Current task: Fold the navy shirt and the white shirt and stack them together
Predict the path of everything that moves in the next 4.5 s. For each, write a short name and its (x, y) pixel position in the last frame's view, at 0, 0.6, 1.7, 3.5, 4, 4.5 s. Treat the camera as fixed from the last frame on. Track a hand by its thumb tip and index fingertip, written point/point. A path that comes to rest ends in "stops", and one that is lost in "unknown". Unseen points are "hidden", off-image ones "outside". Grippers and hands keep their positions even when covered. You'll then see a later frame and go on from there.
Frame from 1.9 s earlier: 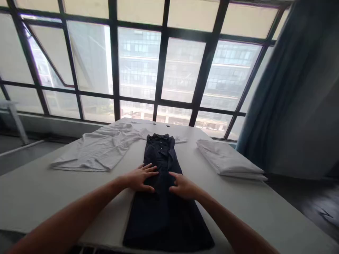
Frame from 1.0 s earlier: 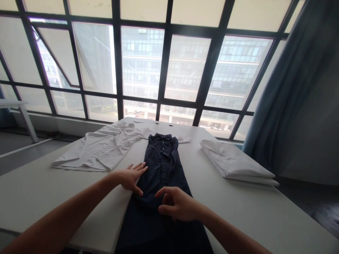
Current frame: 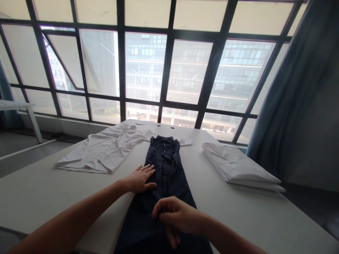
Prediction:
navy shirt: (164, 185) (164, 185) (162, 178) (166, 173) (162, 175) (162, 175)
left hand: (156, 186)/(156, 172) (157, 152)/(155, 147) (173, 154)/(171, 155) (177, 143)/(176, 143) (183, 147)/(183, 144) (179, 143)/(179, 140)
right hand: (156, 222)/(151, 218) (148, 217)/(146, 191) (167, 215)/(170, 203) unknown

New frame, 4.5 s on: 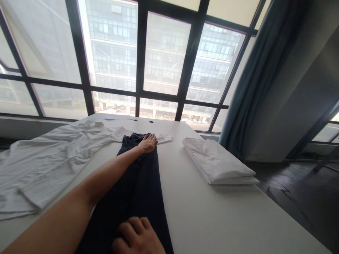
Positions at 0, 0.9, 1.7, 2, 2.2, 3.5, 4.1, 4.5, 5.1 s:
navy shirt: (135, 183) (138, 197) (137, 176) (137, 170) (138, 178) (135, 178) stops
left hand: (157, 142)/(157, 137) (87, 228)/(113, 207) (63, 177)/(73, 186) (117, 141)/(118, 147) (122, 149)/(117, 153) (126, 165)/(124, 155) (132, 159)/(131, 151) (117, 156)/(116, 150) (113, 160)/(113, 155)

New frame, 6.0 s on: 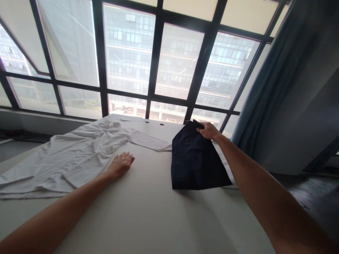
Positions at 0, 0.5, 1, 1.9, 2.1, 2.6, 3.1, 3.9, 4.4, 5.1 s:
navy shirt: (196, 159) (218, 167) (238, 174) stops
white button-up shirt: (74, 157) (74, 157) (74, 157) (74, 157) (69, 157) (63, 162) (127, 183) (147, 178) (147, 178) (148, 186)
left hand: (132, 159)/(133, 156) (132, 160)/(133, 157) (132, 160)/(133, 157) (116, 155)/(111, 148) (116, 155)/(111, 151) (110, 159)/(106, 156) (156, 167)/(161, 167) (142, 162)/(141, 154) (133, 181)/(130, 180) (74, 247)/(76, 226)

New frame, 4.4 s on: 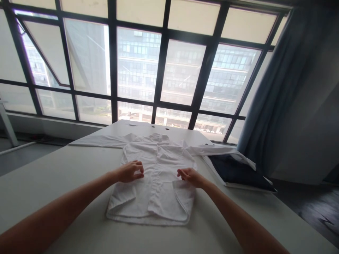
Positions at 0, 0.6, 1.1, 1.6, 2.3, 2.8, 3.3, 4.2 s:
white button-up shirt: (156, 175) (157, 180) (156, 183) (155, 198) stops
left hand: (144, 176)/(141, 176) (104, 218)/(103, 205) (107, 218)/(96, 221) (131, 176)/(131, 171) (141, 171)/(136, 173) (154, 171)/(151, 173) (155, 171)/(151, 172) (161, 167)/(154, 172)
right hand: (176, 170)/(180, 180) (211, 212)/(211, 202) (214, 218)/(222, 223) (193, 191)/(191, 182) (168, 176)/(173, 178) unknown

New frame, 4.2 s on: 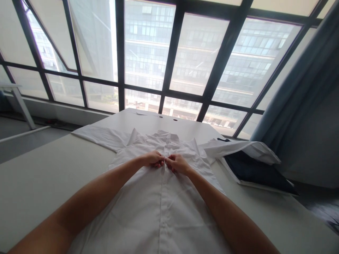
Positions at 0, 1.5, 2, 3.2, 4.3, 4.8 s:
white button-up shirt: (162, 189) (163, 191) (162, 190) (163, 169) stops
left hand: (170, 159)/(163, 163) (166, 161)/(162, 162) (163, 159)/(163, 156) (160, 135)/(164, 133) (157, 135)/(155, 135) (154, 128)/(153, 130)
right hand: (165, 159)/(167, 164) (168, 162)/(168, 164) (171, 159)/(170, 159) (180, 138)/(182, 135) (181, 130)/(182, 136) (181, 134)/(183, 138)

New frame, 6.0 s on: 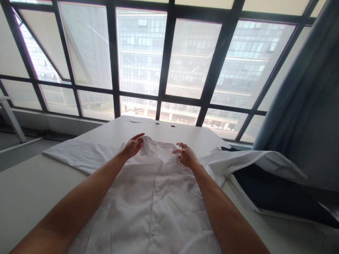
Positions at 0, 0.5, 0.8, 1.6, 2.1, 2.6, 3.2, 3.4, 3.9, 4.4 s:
right hand: (180, 155)/(173, 153) (176, 150)/(176, 149) (174, 154)/(172, 151) (166, 150)/(167, 154) (160, 153)/(161, 154) (161, 151)/(160, 152) (162, 151)/(161, 153) (163, 151)/(163, 154) (164, 152)/(164, 155) (163, 151)/(165, 155)

